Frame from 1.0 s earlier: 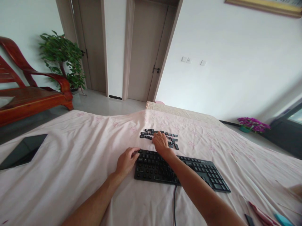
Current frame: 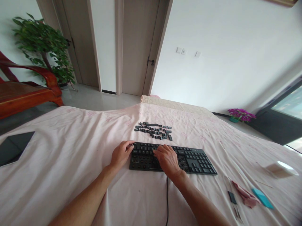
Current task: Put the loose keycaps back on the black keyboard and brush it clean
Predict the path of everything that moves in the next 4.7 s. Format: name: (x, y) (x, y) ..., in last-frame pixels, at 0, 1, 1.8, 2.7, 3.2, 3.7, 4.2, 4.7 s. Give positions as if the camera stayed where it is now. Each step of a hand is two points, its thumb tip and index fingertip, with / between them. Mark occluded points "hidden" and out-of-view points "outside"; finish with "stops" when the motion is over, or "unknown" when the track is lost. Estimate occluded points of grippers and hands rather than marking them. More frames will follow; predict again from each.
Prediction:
small black keycap: hidden hidden hidden (148, 136) (159, 150) (157, 153) hidden hidden
right hand: (156, 154)/(154, 155) (157, 156)/(153, 152) (154, 133)/(153, 135) (148, 136)/(148, 137) (160, 151)/(159, 148) (159, 154)/(158, 153) stops

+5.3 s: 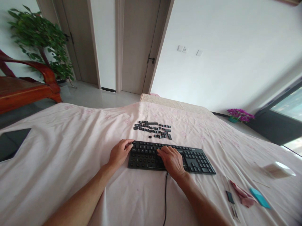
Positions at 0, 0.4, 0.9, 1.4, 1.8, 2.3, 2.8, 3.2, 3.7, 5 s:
small black keycap: (150, 137) (150, 137) (150, 137) (150, 137) (150, 137) (150, 137) (150, 137) (150, 137) (148, 136) (171, 168)
left hand: (131, 145)/(134, 141) (131, 145)/(134, 141) (131, 145)/(133, 141) (131, 145)/(133, 141) (131, 145)/(134, 141) (131, 146)/(133, 141) (131, 145)/(134, 141) (131, 145)/(134, 141) (131, 145)/(133, 141) (169, 169)/(166, 161)
right hand: (160, 153)/(157, 151) (162, 151)/(158, 150) (159, 153)/(157, 151) (158, 154)/(157, 153) (157, 155)/(157, 155) (158, 154)/(158, 156) (162, 159)/(157, 151) (162, 149)/(158, 150) (150, 137)/(148, 136) (175, 169)/(170, 162)

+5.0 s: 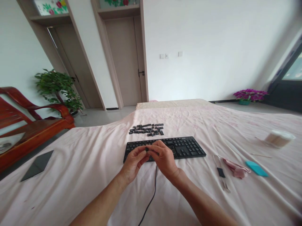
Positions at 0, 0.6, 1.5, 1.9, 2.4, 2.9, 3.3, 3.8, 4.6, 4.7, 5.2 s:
small black keycap: (147, 149) (143, 159) (148, 144) (149, 144) hidden hidden hidden hidden hidden hidden hidden
small black keycap: (149, 134) (149, 134) (149, 134) (149, 134) (149, 134) (149, 134) (149, 134) (149, 134) (154, 141) (155, 143) (154, 146)
left hand: (145, 151)/(146, 147) (143, 161)/(144, 158) (126, 145)/(127, 142) stops
right hand: (150, 151)/(146, 146) (146, 161)/(141, 157) (151, 145)/(150, 145) (151, 146)/(150, 146) (153, 148)/(149, 145) (155, 150)/(149, 145) (151, 137)/(149, 136) (148, 134)/(148, 135) (153, 139)/(152, 139) (154, 142)/(152, 142) (154, 147)/(152, 146)

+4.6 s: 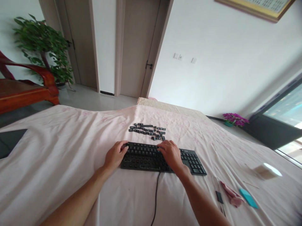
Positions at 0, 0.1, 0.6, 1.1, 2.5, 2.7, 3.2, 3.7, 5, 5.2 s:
right hand: (159, 147)/(157, 146) (159, 151)/(157, 150) (158, 156)/(156, 154) (160, 157)/(156, 153) (160, 155)/(157, 153) (159, 155)/(156, 153) (159, 157)/(156, 154) (164, 153)/(156, 150) (149, 139)/(149, 139) (149, 139)/(148, 140)

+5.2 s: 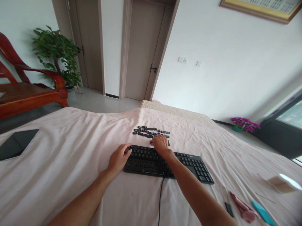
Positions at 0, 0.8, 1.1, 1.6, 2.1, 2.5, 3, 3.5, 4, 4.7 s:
small black keycap: (152, 143) (166, 158) (165, 159) hidden hidden hidden hidden hidden hidden hidden
right hand: (153, 143)/(152, 144) (167, 160)/(164, 157) (167, 160)/(164, 159) (166, 161)/(165, 161) (168, 163)/(164, 160) (167, 160)/(165, 162) stops

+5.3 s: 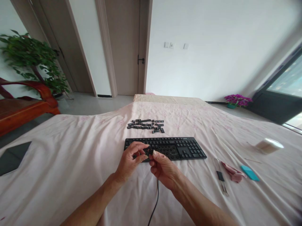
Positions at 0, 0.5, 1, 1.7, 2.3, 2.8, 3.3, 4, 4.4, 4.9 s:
small black keycap: (151, 151) (150, 155) (151, 156) (152, 152) (147, 166) (146, 162) (156, 153) (160, 145) hidden hidden
left hand: (146, 155)/(148, 147) (148, 157)/(150, 155) (149, 158)/(150, 156) (147, 157)/(146, 144) (148, 171)/(146, 140) (147, 159)/(142, 138) (144, 153)/(144, 139) (127, 144)/(127, 138) stops
right hand: (153, 153)/(152, 154) (154, 156)/(151, 160) (155, 157)/(151, 162) (155, 154)/(153, 151) (150, 168)/(144, 165) (148, 163)/(145, 155) (158, 153)/(155, 149) (163, 145)/(160, 144) (161, 146)/(159, 146) (162, 147)/(160, 148)

